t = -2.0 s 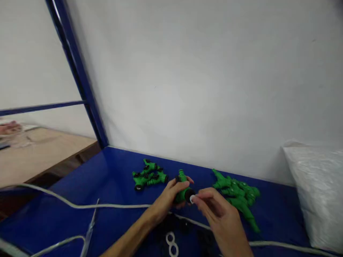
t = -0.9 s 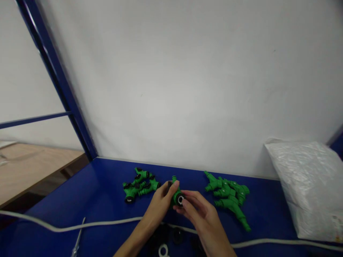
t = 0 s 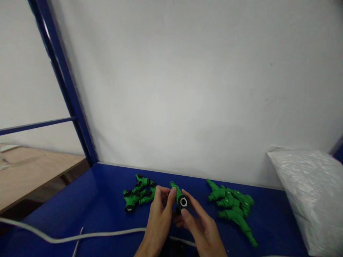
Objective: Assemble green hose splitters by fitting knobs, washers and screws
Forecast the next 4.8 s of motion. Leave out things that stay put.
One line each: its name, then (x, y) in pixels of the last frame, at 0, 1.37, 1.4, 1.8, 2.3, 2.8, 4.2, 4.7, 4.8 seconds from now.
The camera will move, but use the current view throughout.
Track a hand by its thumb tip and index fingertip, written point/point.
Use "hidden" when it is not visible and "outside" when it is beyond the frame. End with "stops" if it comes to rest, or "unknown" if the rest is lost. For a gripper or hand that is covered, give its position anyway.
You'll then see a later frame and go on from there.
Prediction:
green hose splitter: (178, 196) (187, 196) (187, 197) (188, 198) (188, 197) (189, 196) (189, 197) (186, 196) (183, 194)
white washer: (184, 202) hidden hidden (184, 201) (185, 199) (192, 204) hidden hidden hidden
left hand: (175, 189)/(173, 196) (185, 201)/(183, 199) (185, 201)/(183, 199) (183, 199)/(187, 193) (183, 201)/(187, 189) (188, 209)/(193, 197) (188, 212)/(195, 198) (190, 206)/(183, 186) (189, 204)/(186, 188)
right hand: (185, 208)/(181, 191) (190, 209)/(187, 193) (190, 208)/(187, 193) (192, 208)/(188, 196) (189, 207)/(187, 194) (192, 203)/(191, 194) (195, 204)/(190, 198) (196, 203)/(188, 194) (193, 205)/(185, 193)

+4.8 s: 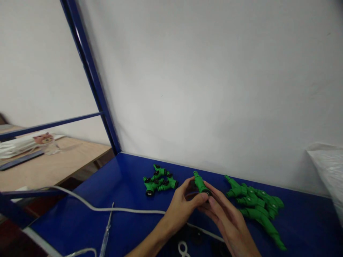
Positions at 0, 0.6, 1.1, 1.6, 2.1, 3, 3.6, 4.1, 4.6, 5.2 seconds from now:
green hose splitter: (201, 186) (171, 200) (166, 192) stops
green hose splitter: (260, 216) (260, 216) (262, 218) (242, 206) (209, 192) (216, 211) (207, 195) (198, 182) (194, 187) (205, 196)
left hand: (207, 195)/(204, 180) (168, 210)/(173, 190) (183, 208)/(189, 206) (205, 194)/(209, 193) (206, 191)/(211, 189) (219, 229)/(232, 215) (205, 188)/(216, 194) (200, 183)/(196, 176) (199, 183)/(197, 180) (210, 195)/(208, 191)
right hand: (213, 196)/(204, 185) (210, 195)/(200, 198) (260, 227)/(263, 217) (252, 218)/(254, 221) (217, 204)/(215, 203) (227, 209)/(226, 199) (224, 204)/(220, 203) (215, 217)/(215, 224) (212, 251)/(212, 249) (233, 206)/(231, 201)

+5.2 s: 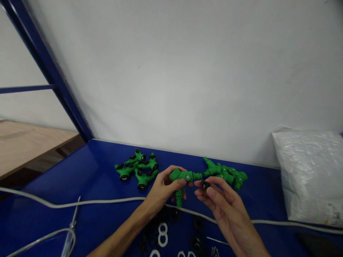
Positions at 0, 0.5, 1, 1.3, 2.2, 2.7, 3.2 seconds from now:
green hose splitter: (182, 181) (183, 184) (182, 180) (184, 179) (189, 185) (191, 185) (183, 182)
black valve knob: (205, 185) (208, 183) (209, 183) (208, 185) (201, 184) (200, 186) (194, 182)
left hand: (187, 179)/(186, 175) (189, 181)/(189, 176) (184, 179)/(188, 173) (185, 179)/(188, 169) (197, 194)/(199, 183) (198, 197)/(201, 194) (195, 188)/(192, 177)
right hand: (208, 188)/(206, 183) (214, 183)/(208, 180) (214, 186)/(208, 174) (213, 187)/(208, 177) (204, 194)/(197, 184) (203, 194)/(194, 186) (202, 199)/(188, 187)

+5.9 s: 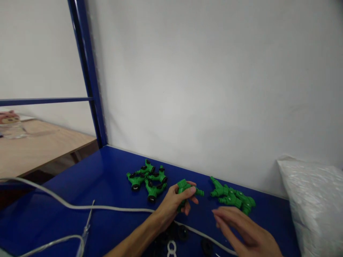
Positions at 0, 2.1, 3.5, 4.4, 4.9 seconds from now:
black valve knob: hidden (192, 187) (197, 193) stops
red-handled screwdriver: hidden hidden (217, 211) (212, 200) (213, 202)
left hand: (194, 187)/(196, 186) (189, 181)/(191, 181) (197, 190)/(195, 187) stops

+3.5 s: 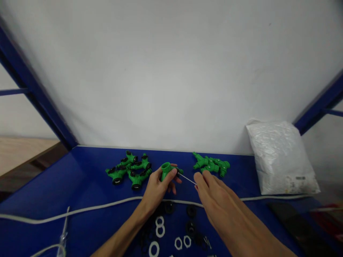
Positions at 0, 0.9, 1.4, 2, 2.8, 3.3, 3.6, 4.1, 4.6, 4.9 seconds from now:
red-handled screwdriver: (194, 183) (188, 175) (190, 177) (191, 178) (193, 179) (190, 179) (191, 180) (193, 183) (191, 179) (189, 180)
right hand: (212, 203)/(193, 181) (210, 196)/(188, 175) (203, 186)/(190, 181) (202, 183)/(195, 182) (198, 186)/(193, 190) (204, 188)/(193, 183) (196, 186)/(190, 189) (204, 189)/(187, 178) (194, 176)/(187, 183) (204, 190)/(189, 182)

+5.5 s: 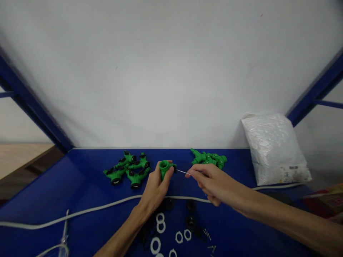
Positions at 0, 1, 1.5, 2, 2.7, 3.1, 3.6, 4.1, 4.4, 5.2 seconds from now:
black valve knob: (175, 169) (168, 158) (168, 162) (172, 165) (173, 166) (172, 165) (173, 167) (172, 168) (171, 167) (167, 162)
black valve knob: hidden (200, 220) (169, 172) (170, 174) (169, 172) (173, 172) (169, 175) (169, 175) (167, 177) (160, 169)
red-handled screwdriver: (189, 174) (186, 174) (185, 174) (185, 176) (186, 173) (187, 172) (181, 178) (182, 179) (184, 183) (213, 193)
left hand: (172, 168)/(172, 164) (155, 154)/(167, 157) (154, 154)/(168, 161) (159, 158)/(169, 164) (162, 158)/(171, 165) (162, 157)/(171, 165) (165, 159)/(172, 167) (164, 162)/(170, 165) (163, 162)/(169, 163) (155, 155)/(167, 161)
right hand: (190, 170)/(185, 177) (203, 222)/(194, 218) (167, 174)/(168, 169) (168, 176)/(168, 173) (170, 175)/(166, 172) (175, 169)/(171, 170) (169, 177)/(168, 178) (167, 176)/(171, 186) (169, 178)/(169, 187) (193, 193)/(192, 189)

